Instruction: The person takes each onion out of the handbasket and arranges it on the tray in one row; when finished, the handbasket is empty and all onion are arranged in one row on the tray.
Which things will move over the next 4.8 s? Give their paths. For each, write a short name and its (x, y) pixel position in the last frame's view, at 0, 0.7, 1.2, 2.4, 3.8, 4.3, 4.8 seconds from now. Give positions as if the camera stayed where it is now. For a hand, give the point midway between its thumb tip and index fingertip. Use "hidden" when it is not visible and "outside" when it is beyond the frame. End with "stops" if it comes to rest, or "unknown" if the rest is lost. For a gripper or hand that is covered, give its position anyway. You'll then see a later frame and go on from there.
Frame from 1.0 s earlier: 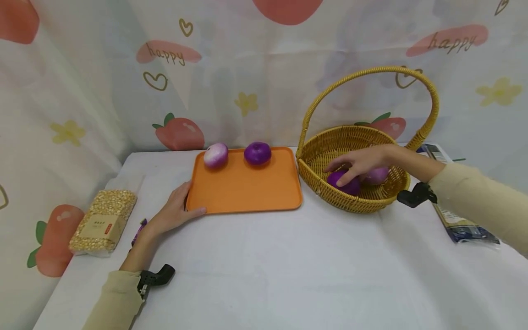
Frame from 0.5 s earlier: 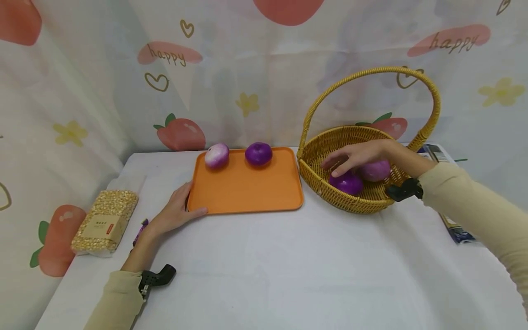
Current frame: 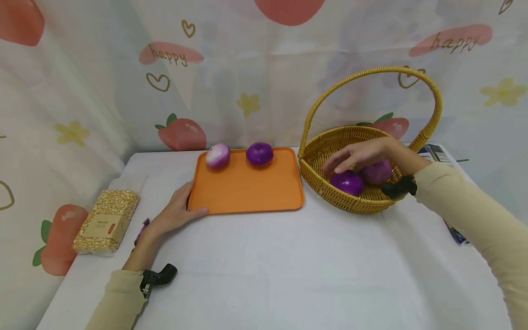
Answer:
dark purple onion: (347, 185) (349, 188) (348, 184) (325, 160) (260, 168) (242, 168) (227, 172)
right hand: (338, 171) (343, 180) (344, 179) (328, 149) (258, 157) (241, 163) (227, 170)

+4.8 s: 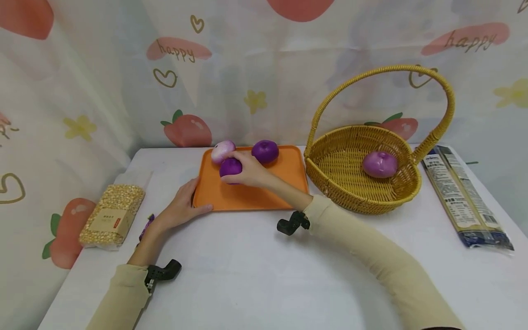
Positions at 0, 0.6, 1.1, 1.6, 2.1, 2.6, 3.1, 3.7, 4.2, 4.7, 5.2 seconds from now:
dark purple onion: (233, 170) (224, 176) (222, 181) (227, 179) stops
right hand: (232, 168) (225, 174) (223, 178) (232, 177) (284, 177) (321, 167) (339, 167) (357, 151) (364, 141) (366, 136) (372, 140)

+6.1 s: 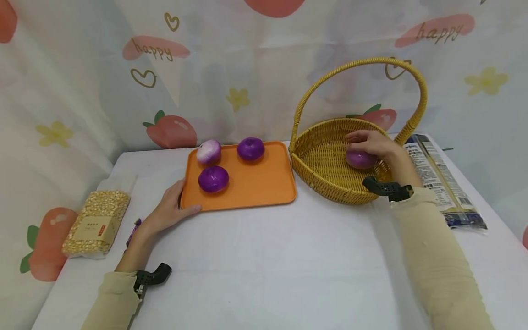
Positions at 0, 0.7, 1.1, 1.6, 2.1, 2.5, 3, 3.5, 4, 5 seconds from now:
light purple onion: (361, 156) (354, 158) (352, 157) (343, 149) (340, 145) (332, 152) (307, 165) (285, 172) (267, 174) (257, 176)
right hand: (354, 143) (348, 151) (346, 150) (339, 142) (335, 138) (326, 145) (302, 161) (281, 168) (265, 174) (256, 174)

